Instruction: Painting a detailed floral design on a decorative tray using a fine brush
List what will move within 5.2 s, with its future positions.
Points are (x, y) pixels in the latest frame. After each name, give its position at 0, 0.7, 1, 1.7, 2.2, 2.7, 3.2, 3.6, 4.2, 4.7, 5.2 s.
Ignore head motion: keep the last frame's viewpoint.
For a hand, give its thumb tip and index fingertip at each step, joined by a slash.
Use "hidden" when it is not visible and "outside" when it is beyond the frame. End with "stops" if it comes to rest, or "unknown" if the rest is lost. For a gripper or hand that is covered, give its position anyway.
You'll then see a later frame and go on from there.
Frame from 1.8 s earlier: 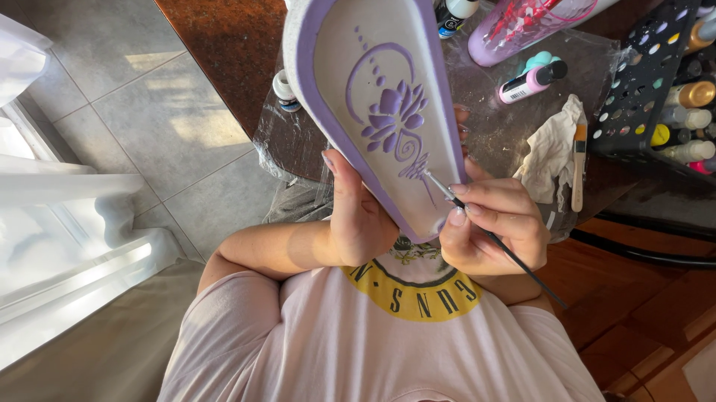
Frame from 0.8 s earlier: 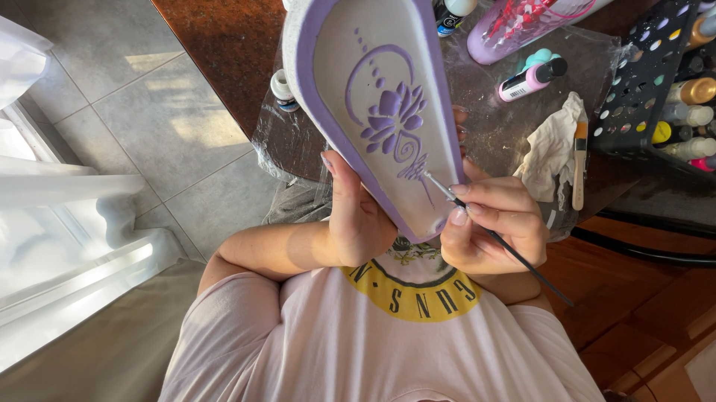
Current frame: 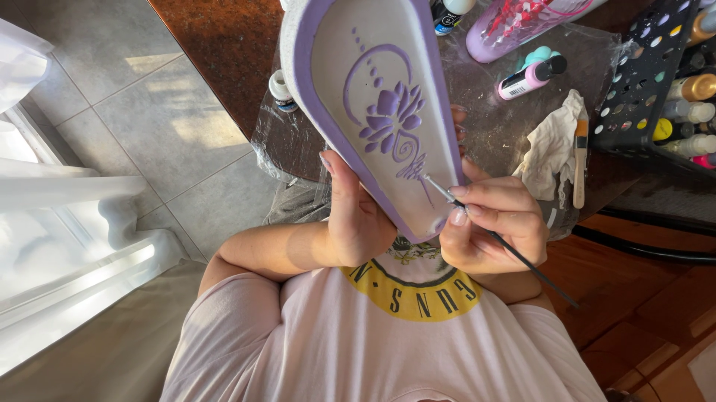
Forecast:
fine black paintbrush: (500, 239) (502, 240) (517, 234) (504, 237) (495, 246) (501, 238) (499, 238) (499, 238) (501, 230) (501, 234) (506, 237)
right hand: (462, 209)/(478, 209) (463, 206)/(478, 207) (479, 202)/(498, 205) (465, 204)/(484, 203) (460, 213)/(475, 216) (469, 205)/(487, 206) (466, 206)/(482, 207) (465, 206)/(482, 207) (468, 199)/(485, 198) (470, 204)/(489, 203) (470, 203)/(488, 204)

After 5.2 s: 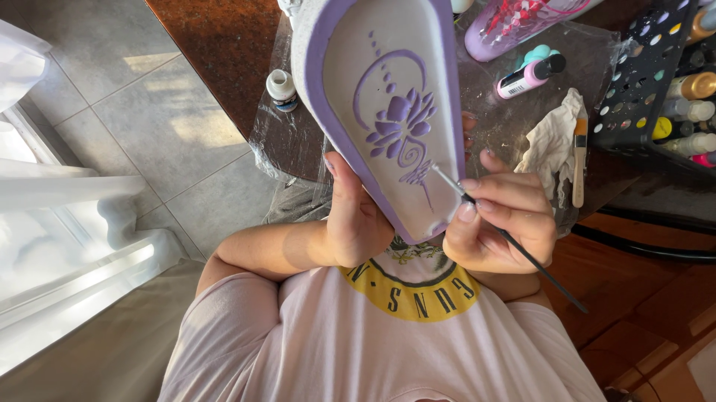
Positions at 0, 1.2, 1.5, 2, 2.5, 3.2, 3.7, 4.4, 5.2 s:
purple and white lotus tray: (395, 107) (370, 94) (351, 74) (353, 80) (357, 111) (378, 117) (442, 148) (465, 190) (464, 191)
fine black paintbrush: (508, 237) (559, 243) (472, 179) (542, 140) (458, 143) (501, 137) (571, 242) (537, 287) (536, 288)
left hand: (328, 160)/(440, 106) (303, 122)/(418, 77) (290, 91)/(394, 49) (289, 77)/(387, 52) (309, 104)/(385, 92) (326, 102)/(416, 108) (384, 132)/(475, 143) (413, 181)/(485, 200) (413, 183)/(485, 192)
right hand: (472, 202)/(490, 204) (539, 217)/(551, 216) (401, 226)/(472, 133) (546, 141)/(551, 121) (436, 140)/(432, 138) (472, 130)/(459, 129) (513, 222)/(515, 214) (482, 240)/(504, 249) (482, 240)/(502, 248)

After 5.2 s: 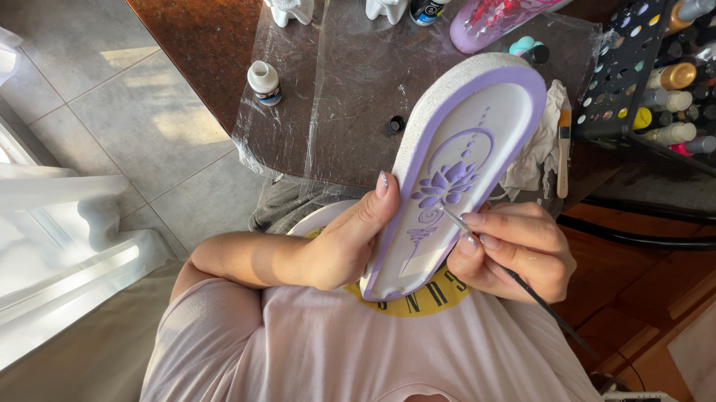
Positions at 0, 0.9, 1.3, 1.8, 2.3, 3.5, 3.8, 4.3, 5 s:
purple and white lotus tray: (445, 184) (275, 116) (141, 139) (233, 124) (243, 123) (451, 175) (450, 177) stops
fine black paintbrush: (517, 279) (476, 136) (402, 94) (346, 153) (382, 151) (528, 283) (526, 281) (525, 287) (527, 287)
left hand: (393, 177)/(466, 184) (207, 127)/(303, 88) (70, 169)/(154, 88) (173, 121)/(252, 85) (183, 120)/(260, 83) (397, 172)/(470, 182) (398, 174)/(469, 178) (399, 178)/(471, 180) (400, 181)/(467, 191)
right hand: (464, 233)/(484, 241) (446, 125)/(438, 113) (349, 94)/(351, 88) (319, 132)/(311, 133) (344, 148)/(343, 132) (489, 242)/(504, 248) (485, 240)/(502, 246) (485, 245)/(500, 253) (488, 247)/(502, 255)

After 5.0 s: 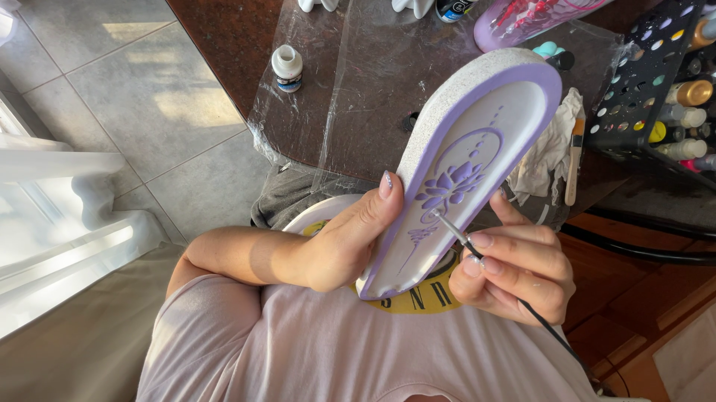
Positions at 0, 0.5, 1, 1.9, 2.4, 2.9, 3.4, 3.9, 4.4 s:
purple and white lotus tray: (451, 182) (452, 181) (453, 181) (455, 183) (453, 184) (452, 183) (452, 184) (451, 184) (440, 170)
fine black paintbrush: (516, 295) (514, 301) (515, 300) (528, 295) (526, 296) (527, 297) (527, 297) (529, 296) (540, 269)
left hand: (397, 179)/(464, 194) (397, 177)/(466, 193) (399, 178)/(464, 198) (401, 182)/(461, 224) (400, 181)/(455, 221) (399, 182)/(466, 204) (400, 181)/(460, 208) (399, 181)/(464, 202) (383, 167)/(452, 185)
right hand: (480, 252)/(494, 261) (473, 255)/(488, 263) (474, 256)/(490, 263) (489, 250)/(504, 259) (488, 252)/(503, 261) (487, 250)/(501, 259) (488, 249)/(503, 258) (492, 251)/(507, 257) (494, 242)/(506, 233)

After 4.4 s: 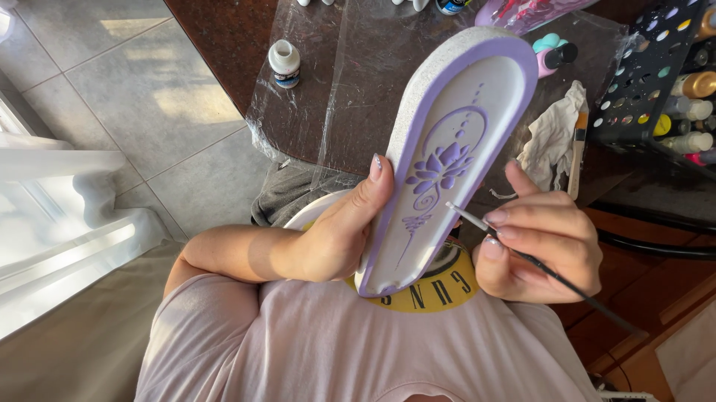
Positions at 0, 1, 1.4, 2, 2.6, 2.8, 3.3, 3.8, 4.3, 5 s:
fine black paintbrush: (544, 267) (529, 272) (528, 271) (535, 278) (554, 257) (552, 258) (552, 261) (531, 275) (518, 280) (517, 283)
left hand: (383, 164)/(453, 181) (394, 162)/(465, 179) (393, 161)/(461, 173) (396, 161)/(467, 178) (387, 160)/(456, 177) (387, 160)/(457, 178) (391, 159)/(462, 175) stops
right hand: (496, 239)/(509, 230) (482, 226)/(494, 228) (477, 225)/(492, 227) (479, 229)/(494, 232) (487, 227)/(505, 225) (483, 227)/(500, 225) (486, 228)/(503, 226) (474, 238)/(492, 234) (468, 240)/(481, 239) (463, 240)/(476, 240)

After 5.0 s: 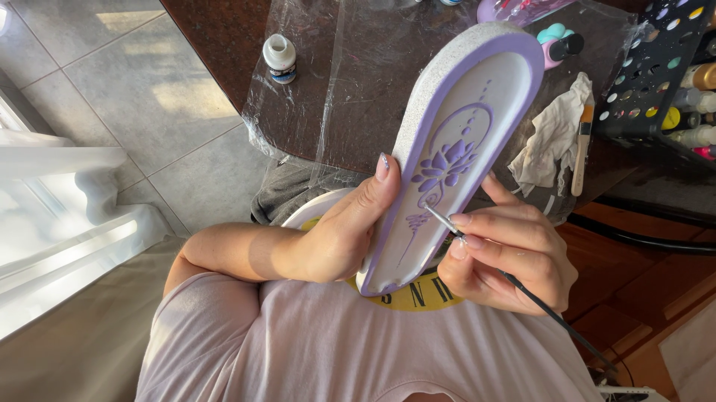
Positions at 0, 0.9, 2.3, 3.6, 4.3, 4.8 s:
fine black paintbrush: (517, 284) (520, 286) (533, 286) (507, 295) (522, 283) (516, 275)
left hand: (394, 159)/(461, 168) (393, 160)/(463, 171) (393, 160)/(463, 169) (389, 145)/(472, 164) (386, 149)/(461, 167) (390, 158)/(460, 182)
right hand: (463, 240)/(476, 240) (463, 243)/(477, 240) (476, 234)/(487, 235) (460, 232)/(462, 248) (472, 246)/(496, 249) (479, 235)/(494, 240)

